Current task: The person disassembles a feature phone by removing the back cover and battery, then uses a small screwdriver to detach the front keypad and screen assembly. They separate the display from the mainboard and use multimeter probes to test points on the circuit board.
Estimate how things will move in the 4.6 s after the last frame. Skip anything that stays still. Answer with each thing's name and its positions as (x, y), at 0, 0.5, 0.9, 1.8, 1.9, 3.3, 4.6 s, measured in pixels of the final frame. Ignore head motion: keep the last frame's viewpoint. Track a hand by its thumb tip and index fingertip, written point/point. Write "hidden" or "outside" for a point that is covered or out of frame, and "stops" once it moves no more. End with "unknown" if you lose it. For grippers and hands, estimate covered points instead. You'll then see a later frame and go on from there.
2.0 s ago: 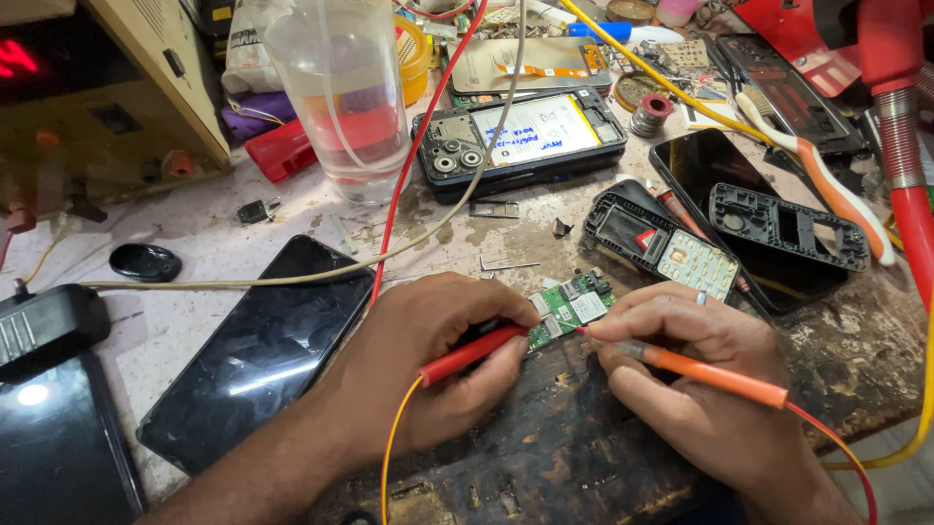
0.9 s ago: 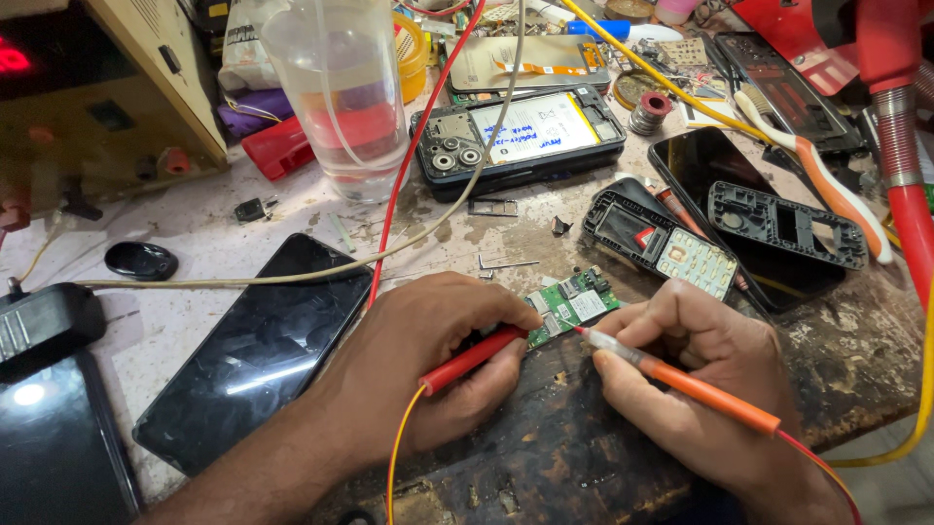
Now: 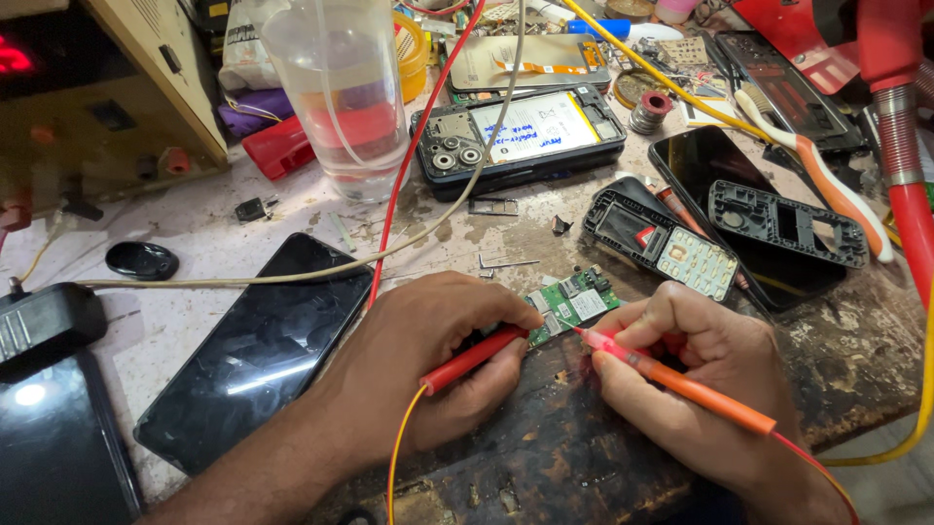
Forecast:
right hand: (605, 361)/(622, 354) (607, 360)/(623, 353) (606, 356)/(625, 353) (608, 342)/(622, 347) (608, 343)/(622, 346) (603, 345)/(622, 348) (610, 349)/(625, 352)

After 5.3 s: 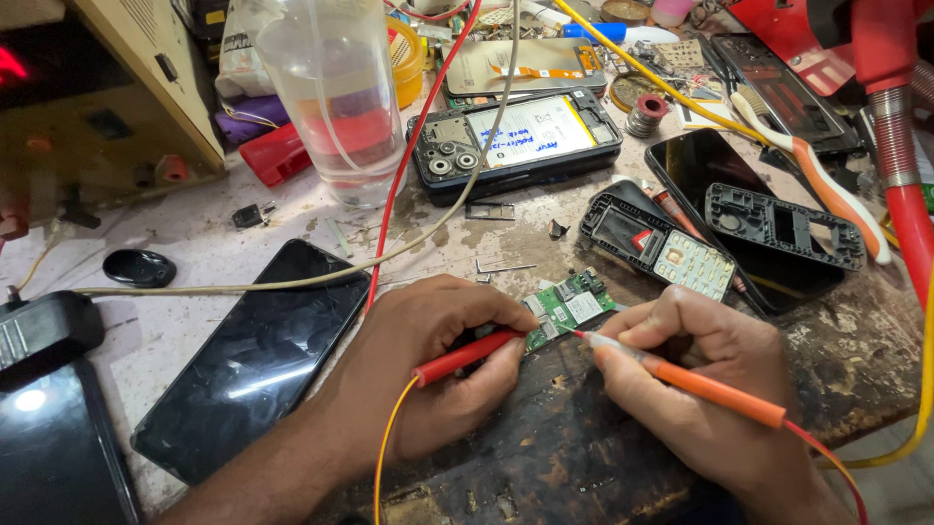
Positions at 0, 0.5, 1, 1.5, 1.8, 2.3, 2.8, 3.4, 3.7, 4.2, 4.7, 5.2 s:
red test probe with yellow wire: (467, 354) (466, 354) (466, 355) (468, 355) (468, 355) (467, 356) (467, 356) (475, 364) (485, 375) (472, 362) stops
orange test probe with LED tip: (686, 379) (687, 383) (688, 383) (685, 393) (699, 373) (702, 345) (693, 349) (691, 347) (680, 351) (641, 384) (682, 366) (691, 349)
green phone circuit board: (563, 308) (563, 308) (563, 308) (563, 308) (563, 308) (563, 308) (563, 308) (556, 311) (549, 308) (552, 335) stops
left hand: (512, 356)/(524, 325) (513, 358)/(525, 327) (513, 359)/(527, 324) (514, 359)/(525, 325) (513, 359)/(524, 325) (512, 359)/(526, 324) (512, 360)/(523, 325) (527, 364)/(533, 332) (543, 377)/(556, 350) (520, 364)/(524, 328) stops
right hand: (604, 356)/(620, 356) (605, 359)/(625, 360) (608, 360)/(625, 361) (605, 369)/(626, 369) (614, 351)/(615, 333) (616, 342)/(619, 326) (615, 347)/(615, 330) (612, 332)/(607, 307) (614, 320)/(600, 286) (577, 380)/(579, 306) (618, 350)/(615, 311) (620, 337)/(620, 317)

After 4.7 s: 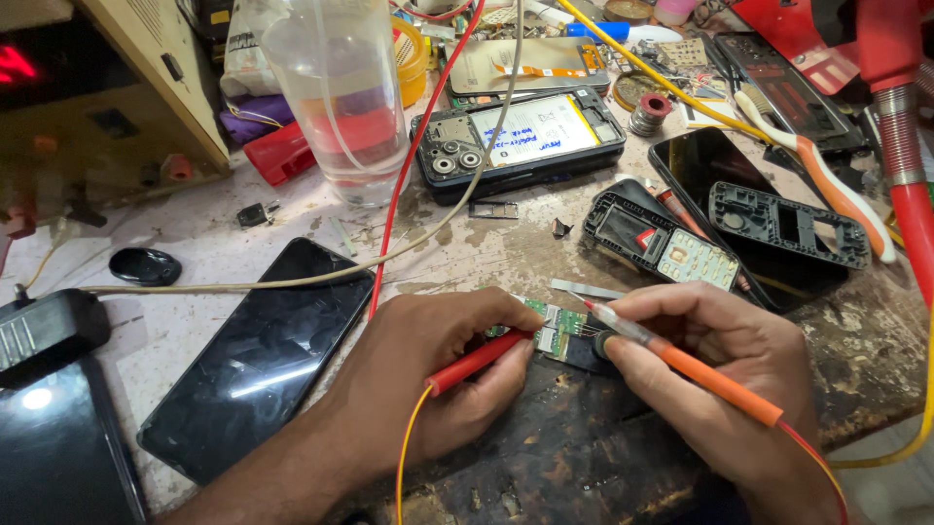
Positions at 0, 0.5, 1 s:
orange test probe with LED tip: (686, 365) (695, 347) (690, 355)

